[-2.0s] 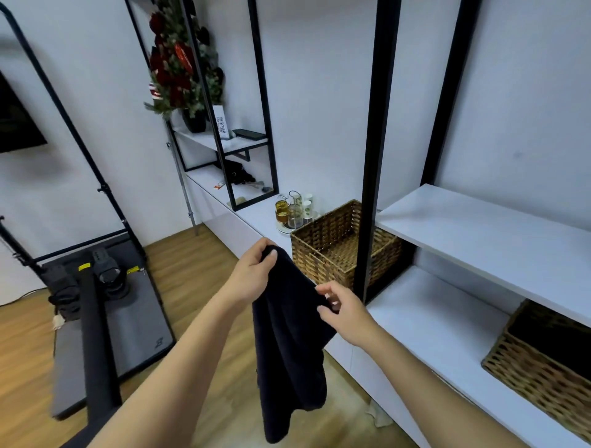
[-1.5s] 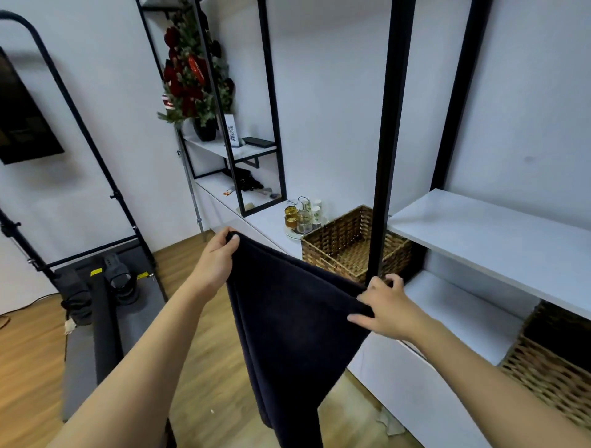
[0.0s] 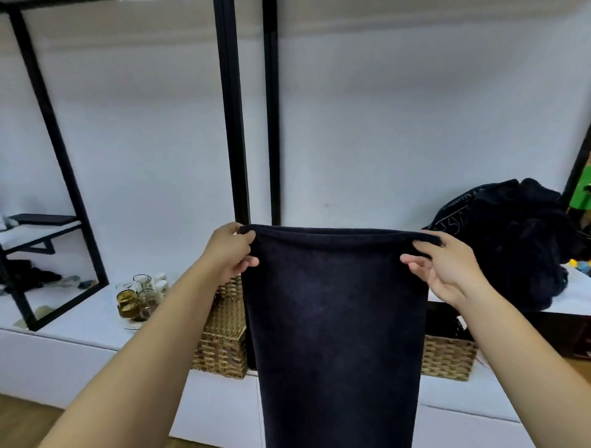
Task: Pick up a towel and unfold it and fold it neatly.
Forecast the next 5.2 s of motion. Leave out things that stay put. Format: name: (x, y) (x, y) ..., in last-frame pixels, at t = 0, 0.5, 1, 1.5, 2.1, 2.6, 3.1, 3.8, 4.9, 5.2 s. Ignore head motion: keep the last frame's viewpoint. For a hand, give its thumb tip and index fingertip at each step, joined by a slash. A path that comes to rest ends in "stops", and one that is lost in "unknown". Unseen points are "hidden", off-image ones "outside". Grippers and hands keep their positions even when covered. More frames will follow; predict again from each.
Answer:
dark navy towel: (337, 337) (350, 250) (350, 276) (347, 283) (348, 290) (348, 287) (350, 279) (348, 281) stops
left hand: (254, 229)/(258, 230) (304, 199)/(295, 201) (309, 233)/(312, 233) (314, 238)/(310, 240) (329, 242)/(326, 244) (328, 254)/(327, 252) (332, 246)/(331, 243) (332, 250)/(330, 242) (339, 248)/(339, 243) (338, 254)/(334, 249)
right hand: (418, 242)/(417, 234) (400, 212)/(399, 207) (388, 243)/(384, 239) (379, 241)/(383, 249) (370, 249)/(379, 252) (371, 260)/(372, 258) (370, 249)/(372, 247) (366, 255)/(370, 248) (361, 247)/(358, 240) (358, 256)/(362, 251)

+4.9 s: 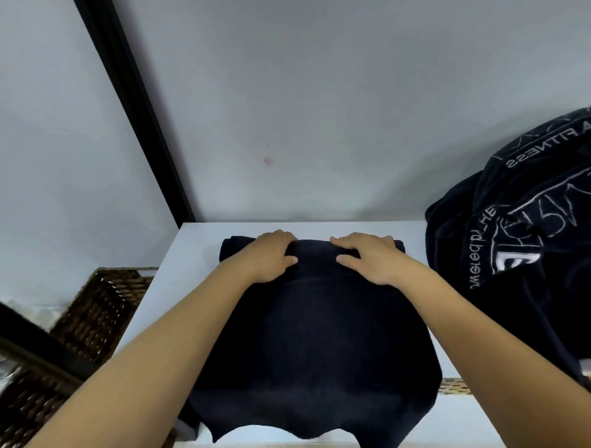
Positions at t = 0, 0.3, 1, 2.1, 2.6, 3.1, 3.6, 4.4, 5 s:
dark navy towel: (314, 337) (314, 335) (316, 320) (314, 326) (314, 317) (310, 326) (314, 316) (312, 313) (312, 310)
left hand: (295, 256)/(296, 238) (295, 272)/(287, 253) (296, 255)/(298, 216) (298, 260)/(289, 242) (307, 257)/(297, 217) (296, 273)/(296, 237) (299, 269)/(294, 252) (288, 280)/(287, 269) (292, 266)/(285, 245)
right hand: (338, 255)/(332, 234) (334, 276)/(339, 257) (326, 254)/(327, 217) (331, 268)/(343, 245) (329, 263)/(338, 227) (331, 274)/(335, 241) (331, 271)/(347, 250) (339, 280)/(345, 257) (338, 273)/(342, 242)

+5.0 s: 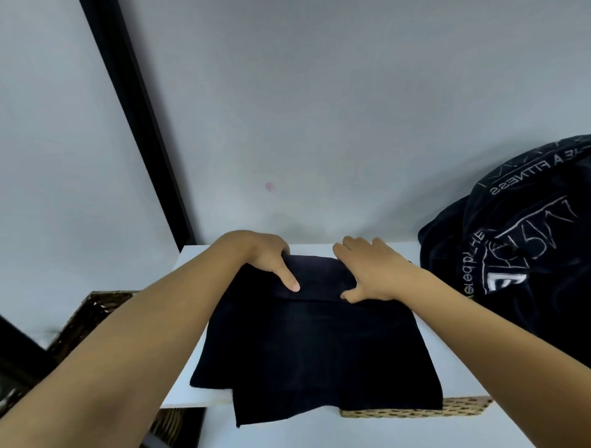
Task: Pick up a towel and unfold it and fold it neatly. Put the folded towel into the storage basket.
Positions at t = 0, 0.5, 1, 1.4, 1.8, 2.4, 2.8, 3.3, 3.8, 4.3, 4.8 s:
dark navy towel: (316, 333) (321, 299) (327, 326) (323, 340) (332, 381) outside outside (53, 331) (124, 307) (138, 326) (154, 331)
left hand: (297, 289)/(288, 267) (309, 296)/(292, 257) (309, 350)/(283, 306) (256, 320)/(246, 307) (259, 416)/(217, 360) outside outside outside (88, 319)/(79, 294) (107, 342)/(107, 307) (136, 323)/(134, 325)
right hand: (340, 295)/(343, 264) (338, 307)/(357, 264) (359, 333)/(376, 290) (385, 344)/(395, 305) (400, 378)/(423, 326) outside outside (120, 327)/(147, 316) (163, 307)/(181, 299) (166, 336)/(175, 307) (166, 334)/(184, 327)

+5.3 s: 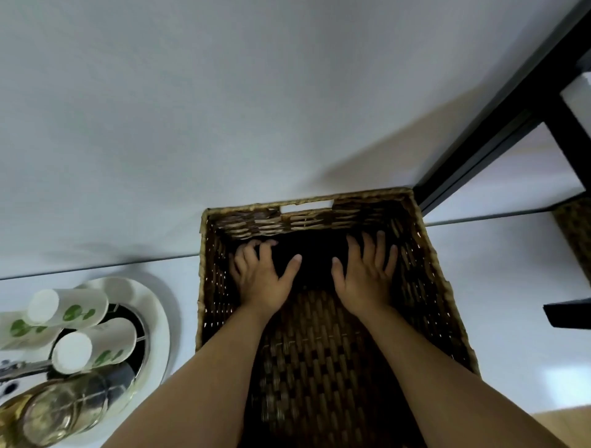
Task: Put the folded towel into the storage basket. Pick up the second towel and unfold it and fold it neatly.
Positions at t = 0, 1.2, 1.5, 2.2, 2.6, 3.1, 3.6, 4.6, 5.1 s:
dark navy towel: (314, 260) (329, 329) (329, 329) hidden hidden hidden hidden hidden hidden
left hand: (296, 255)/(272, 242) outside unknown

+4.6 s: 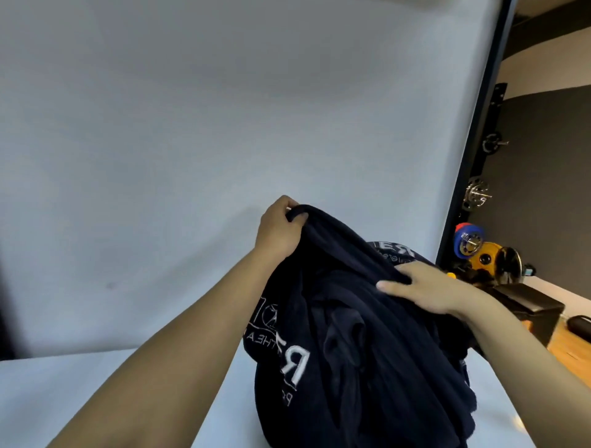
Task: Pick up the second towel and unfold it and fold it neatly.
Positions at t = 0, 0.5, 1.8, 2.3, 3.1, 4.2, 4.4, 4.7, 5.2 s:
dark navy towel: (369, 328) (380, 275) (331, 334) (344, 314) (311, 321) (223, 362) outside (271, 426) (199, 393)
left hand: (305, 211)/(304, 211) (361, 212)/(348, 202) (329, 255)/(309, 216) (314, 221)/(314, 215) (282, 212)/(276, 202) (102, 336)/(115, 330) (102, 370)/(107, 395) (182, 412)/(156, 416) (57, 274)/(45, 273)
right hand: (378, 277)/(379, 283) (399, 116)/(395, 139) (326, 240)/(335, 235) (392, 235)/(405, 240) (314, 298)/(313, 265) outside (267, 361)/(277, 333) (276, 346)/(294, 335) (231, 279)/(230, 288)

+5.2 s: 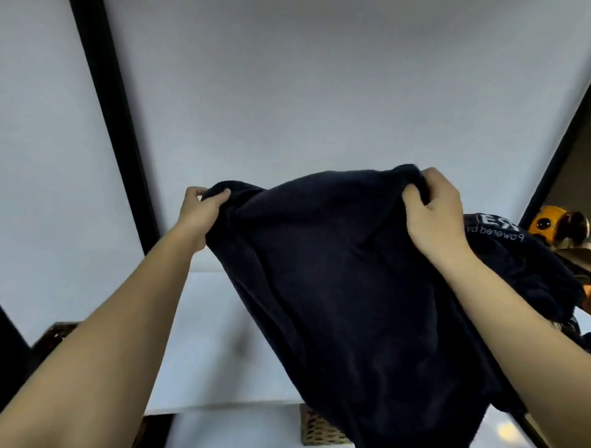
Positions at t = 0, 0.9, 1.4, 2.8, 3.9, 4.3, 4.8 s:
dark navy towel: (356, 291) (277, 348) (298, 414) outside hidden hidden hidden
left hand: (227, 201)/(213, 201) (214, 273)/(217, 274) (144, 275)/(159, 280) outside unknown
right hand: (392, 204)/(391, 210) (353, 298)/(347, 303) (452, 294)/(440, 282) outside outside outside outside

